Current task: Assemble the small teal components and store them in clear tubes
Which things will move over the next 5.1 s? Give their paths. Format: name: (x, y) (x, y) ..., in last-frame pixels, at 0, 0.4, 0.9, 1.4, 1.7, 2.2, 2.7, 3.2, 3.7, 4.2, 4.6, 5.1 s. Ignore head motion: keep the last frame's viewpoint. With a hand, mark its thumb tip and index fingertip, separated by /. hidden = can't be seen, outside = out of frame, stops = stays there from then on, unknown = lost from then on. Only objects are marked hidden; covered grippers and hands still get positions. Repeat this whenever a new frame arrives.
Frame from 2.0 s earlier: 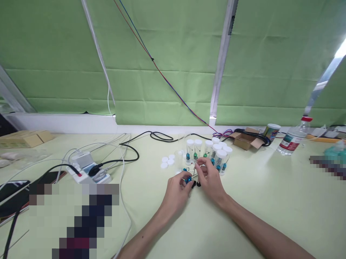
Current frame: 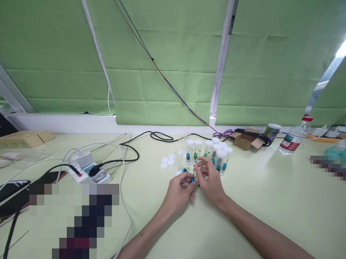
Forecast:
teal component with thin metal stem: (192, 180) (191, 179) (191, 179) (191, 179) (189, 178) (185, 177) stops
small black plastic clip: (198, 185) (198, 185) (198, 185) (198, 185) (198, 185) (198, 185) (198, 185) (198, 184) (198, 182) (198, 181) (199, 178) (210, 171)
left hand: (199, 180)/(198, 182) (198, 179)/(197, 178) (198, 180)/(198, 179) (198, 181)/(197, 179) (196, 179)/(196, 178) (189, 177)/(191, 176) (187, 177)/(188, 176) (186, 176)/(187, 175) (188, 175)/(187, 175) stops
right hand: (197, 167)/(198, 160) (197, 168)/(196, 156) (196, 168)/(193, 160) (196, 168)/(191, 162) (198, 167)/(193, 159) (197, 167)/(194, 163) (195, 173)/(190, 171) (194, 174)/(189, 173) (190, 180)/(190, 179) (195, 180)/(192, 179) (198, 179)/(193, 177) (191, 179)/(188, 181)

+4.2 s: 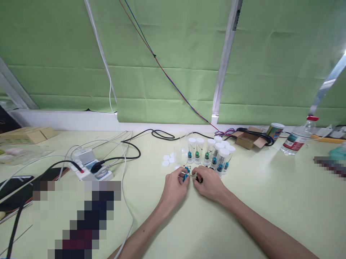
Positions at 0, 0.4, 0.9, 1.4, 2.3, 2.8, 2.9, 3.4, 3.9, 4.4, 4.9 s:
small black plastic clip: (200, 179) (200, 177) (212, 170) (212, 170) (212, 170) (212, 170) (212, 170) (212, 170) (212, 170) hidden hidden
left hand: (190, 176)/(190, 175) (190, 176)/(190, 175) (191, 174)/(191, 175) (193, 173)/(191, 175) (191, 168)/(192, 175) (191, 170)/(194, 176) stops
right hand: (197, 179)/(193, 178) (199, 177)/(194, 175) (192, 177)/(189, 179) (192, 177)/(192, 181) (194, 169)/(194, 174) (192, 172)/(191, 176) (192, 172)/(191, 176) (192, 172)/(191, 177) (192, 172)/(191, 176) (193, 170)/(191, 175) (195, 168)/(194, 175)

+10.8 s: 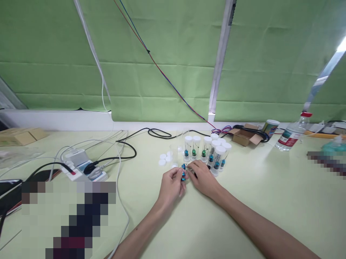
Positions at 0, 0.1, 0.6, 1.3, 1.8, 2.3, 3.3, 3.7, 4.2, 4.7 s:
right hand: (190, 171)/(187, 170) (188, 171)/(187, 170) (190, 170)/(188, 172) (190, 170)/(188, 171) (192, 170)/(187, 172) (192, 171)/(187, 173) (190, 165)/(190, 168) (189, 163)/(190, 166) (188, 168)/(188, 172) (186, 173)/(186, 178)

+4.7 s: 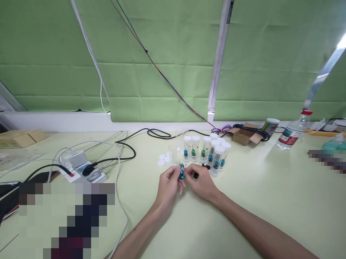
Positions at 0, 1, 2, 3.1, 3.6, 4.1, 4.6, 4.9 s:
teal component with thin metal stem: (182, 175) (181, 175) (183, 177) (185, 179) (187, 181) stops
left hand: (183, 166)/(185, 171) (181, 166)/(183, 173) (185, 168)/(186, 174) (186, 170)/(188, 178) (189, 172)/(190, 179) (191, 173)/(191, 182) stops
right hand: (185, 174)/(185, 179) (188, 176)/(188, 182) (186, 169)/(183, 170) (194, 162)/(192, 166) (193, 164)/(189, 166) stops

